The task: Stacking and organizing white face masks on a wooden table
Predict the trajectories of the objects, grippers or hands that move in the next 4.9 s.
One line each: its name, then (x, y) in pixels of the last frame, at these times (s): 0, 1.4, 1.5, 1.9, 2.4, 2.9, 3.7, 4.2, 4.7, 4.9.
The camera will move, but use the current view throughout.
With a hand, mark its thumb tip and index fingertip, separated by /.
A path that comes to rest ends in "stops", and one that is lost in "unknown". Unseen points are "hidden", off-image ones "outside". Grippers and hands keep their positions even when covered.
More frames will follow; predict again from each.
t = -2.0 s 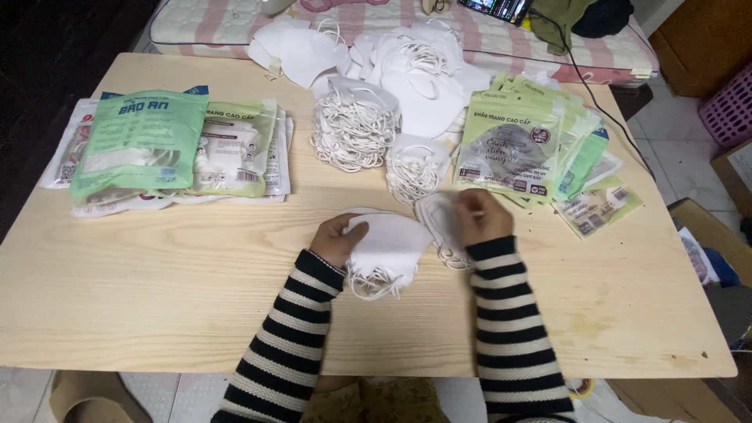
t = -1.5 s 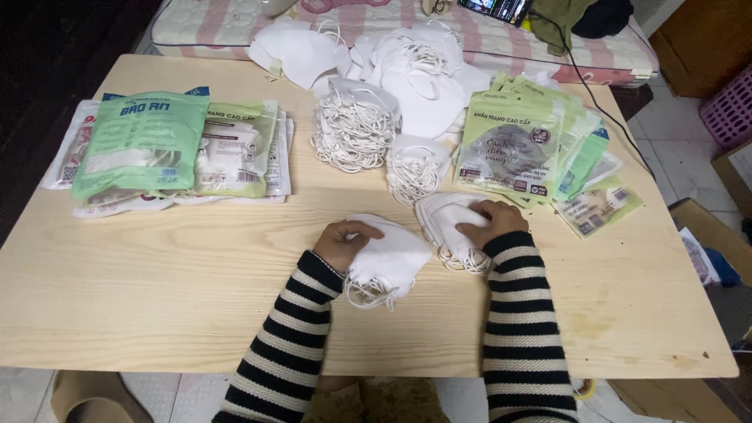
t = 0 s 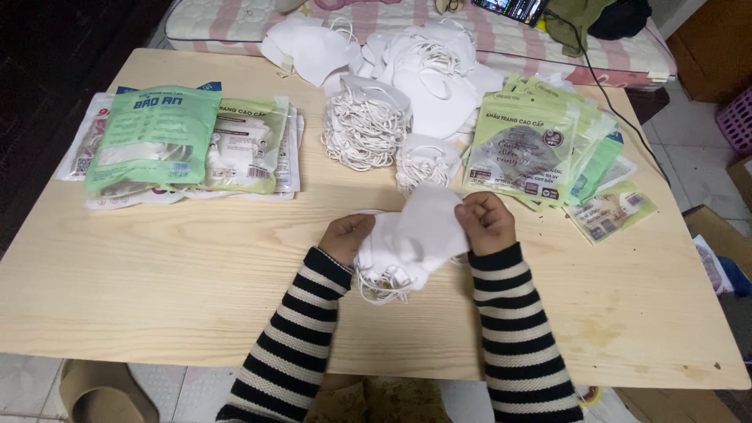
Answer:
white folded face mask: hidden (458, 224) (458, 224) (470, 216) (452, 226) (398, 242) hidden hidden hidden hidden
white folded face mask: hidden hidden hidden hidden hidden (473, 221) (457, 222) (419, 243) (395, 251) hidden
right hand: (460, 206)/(466, 203) (469, 225)/(478, 206) (468, 226)/(476, 207) (487, 203)/(491, 198) (476, 205)/(477, 205) (423, 223)/(423, 228) (457, 234)/(473, 218) (421, 240)/(426, 215) (392, 245)/(404, 224) (460, 204)/(464, 192)

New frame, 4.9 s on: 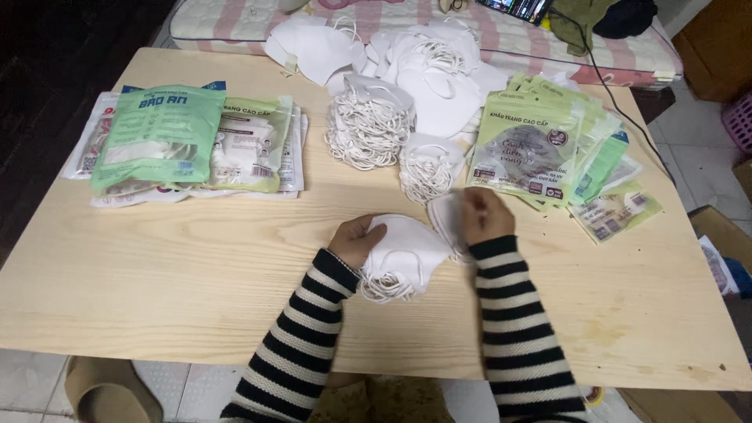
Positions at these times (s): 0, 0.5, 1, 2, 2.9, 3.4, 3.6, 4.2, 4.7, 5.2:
white folded face mask: (452, 222) (453, 221) (479, 206) (417, 245) hidden hidden hidden hidden hidden hidden
white folded face mask: hidden hidden hidden (456, 207) (454, 219) (463, 228) (469, 233) (450, 232) (426, 235) (417, 241)
left hand: (386, 223)/(393, 221) (388, 227)/(394, 219) (387, 227)/(393, 221) (378, 217)/(384, 218) (382, 234)/(397, 226) (381, 234)/(396, 227) (384, 235)/(398, 227) (371, 206)/(393, 223) (376, 214)/(380, 212) (379, 212)/(397, 215)
right hand: (463, 203)/(467, 192) (467, 209)/(472, 192) (512, 189)/(523, 183) (445, 220)/(448, 218) (458, 219)/(478, 192) (491, 206)/(496, 199) (487, 214)/(499, 195) (464, 208)/(475, 194) (468, 211)/(472, 204) (446, 218)/(450, 213)

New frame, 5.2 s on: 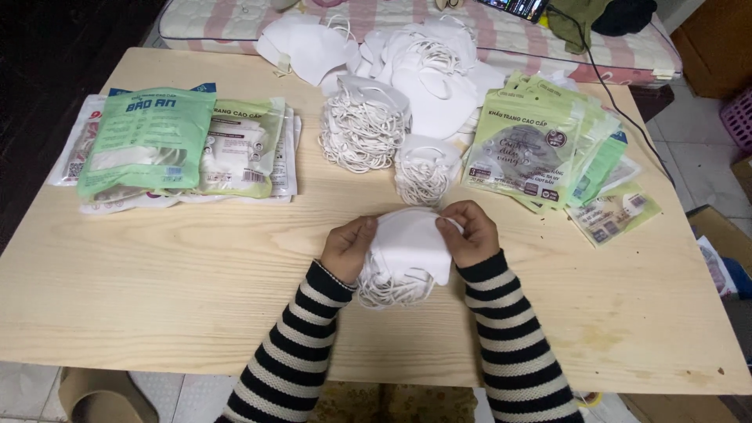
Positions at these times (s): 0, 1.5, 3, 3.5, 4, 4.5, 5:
stack of white face masks: (401, 258) (377, 243) (387, 250) stops
white folded face mask: hidden (438, 203) (446, 204) (403, 248) hidden hidden hidden
white folded face mask: hidden hidden hidden (436, 198) (436, 198) (439, 203) (459, 200)
left hand: (373, 215)/(392, 218) (366, 216)/(368, 215) (369, 224)/(375, 215) stops
right hand: (442, 219)/(446, 214) (453, 198)/(457, 186) (460, 197)/(467, 198) (416, 225)/(423, 220) (452, 202)/(456, 199) (455, 206)/(470, 191) (500, 196)/(509, 191)

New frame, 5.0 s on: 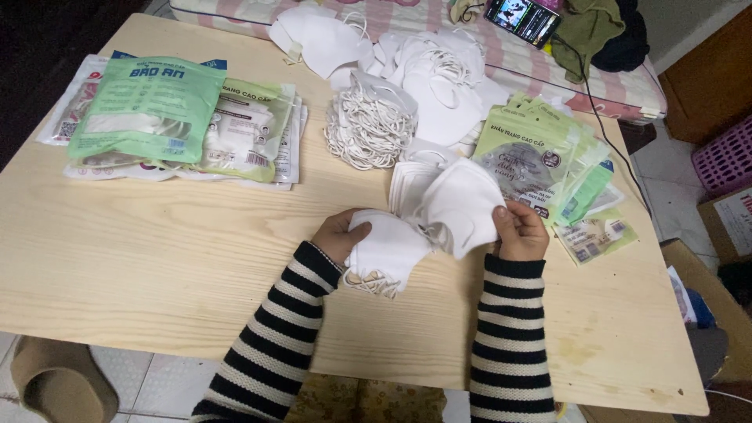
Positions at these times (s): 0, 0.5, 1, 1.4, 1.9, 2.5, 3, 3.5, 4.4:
white folded face mask: (462, 207) (397, 244) (401, 244) (400, 242) hidden hidden hidden hidden hidden
white folded face mask: hidden hidden hidden (443, 197) (436, 206) (464, 197) (398, 244) (417, 224) hidden
left hand: (369, 220)/(376, 212) (363, 211)/(369, 207) (365, 210)/(373, 210) (361, 206)/(371, 210) (373, 225)/(376, 212) (372, 226)/(374, 214) (365, 213)/(371, 209) (368, 214)/(373, 213) (375, 228)/(375, 213)
right hand: (500, 208)/(508, 204) (425, 229)/(428, 220) (431, 225)/(433, 218) (431, 220)/(435, 213) (442, 220)/(463, 201) (494, 201)/(504, 199) (422, 227)/(429, 221) (448, 210)/(457, 207) (443, 216)/(466, 191)

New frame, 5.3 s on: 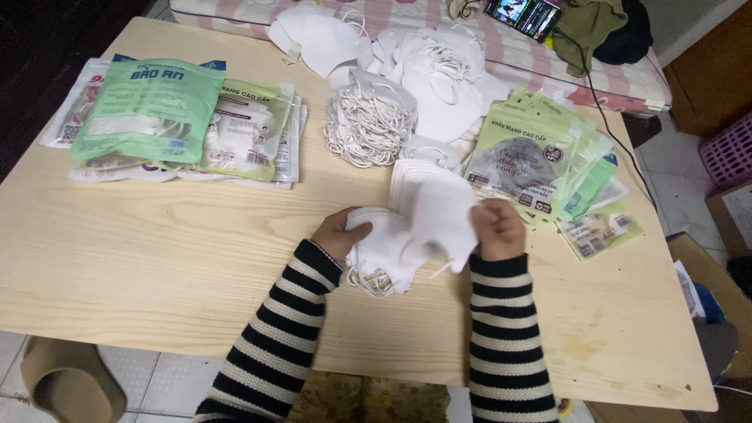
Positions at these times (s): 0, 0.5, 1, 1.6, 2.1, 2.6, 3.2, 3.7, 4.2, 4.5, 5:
white folded face mask: (444, 221) (396, 247) hidden hidden hidden hidden hidden hidden hidden hidden hidden
white folded face mask: hidden (439, 195) (433, 203) (462, 212) (396, 244) hidden hidden hidden hidden hidden hidden
white folded face mask: hidden hidden hidden hidden (436, 198) (436, 198) (436, 198) (435, 202) (449, 196) (414, 235) hidden
left hand: (370, 223)/(371, 210) (375, 227)/(374, 214) (375, 231)/(375, 213) (373, 227)/(372, 211) (375, 232)/(370, 205) (376, 236)/(373, 204) (378, 236)/(376, 211) (378, 237)/(377, 216) (377, 236)/(376, 215) (368, 221)/(369, 209) (367, 225)/(351, 190)
right hand: (475, 206)/(483, 202) (427, 220)/(431, 218) (453, 209)/(466, 198) (499, 202)/(504, 200) (433, 219)/(437, 213) (449, 215)/(466, 199) (447, 213)/(471, 182) (453, 212)/(465, 199) (474, 202)/(483, 206) (434, 217)/(446, 214) (435, 223)/(437, 204)

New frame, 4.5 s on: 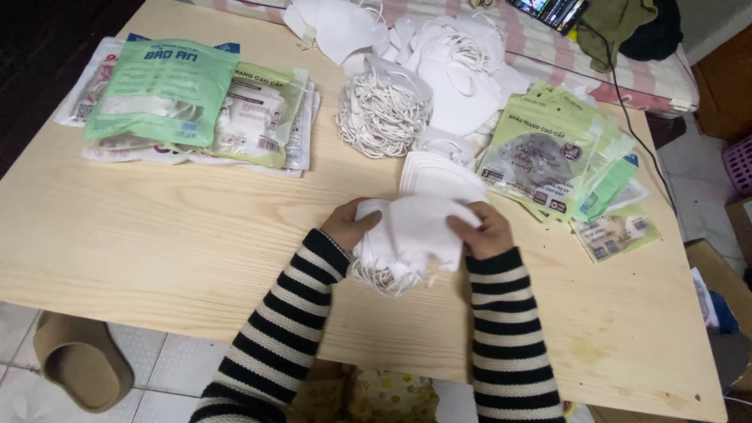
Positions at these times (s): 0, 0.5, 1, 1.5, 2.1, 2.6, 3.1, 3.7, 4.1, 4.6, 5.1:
stack of white face masks: (392, 247) (392, 236) (401, 237) (395, 226) (394, 234) (395, 223) (401, 228) (364, 252) (371, 248) (376, 253) (378, 252)
left hand: (380, 212)/(381, 200) (379, 216)/(364, 180) (372, 189)/(385, 197) (348, 186)/(372, 175) (355, 187)/(381, 177) (396, 219)/(396, 206) (392, 219)/(391, 196) (346, 174)/(385, 209) (349, 172)/(381, 210) (355, 179)/(374, 208) (359, 179)/(372, 207)
right hand: (447, 211)/(459, 208) (448, 217)/(451, 198) (427, 229)/(413, 214) (392, 250)/(398, 222) (411, 244)/(414, 207) (430, 226)/(423, 196) (414, 236)/(423, 219) (378, 269)/(383, 237) (392, 245)/(394, 219) (397, 249)/(386, 240) (395, 249)/(394, 227)

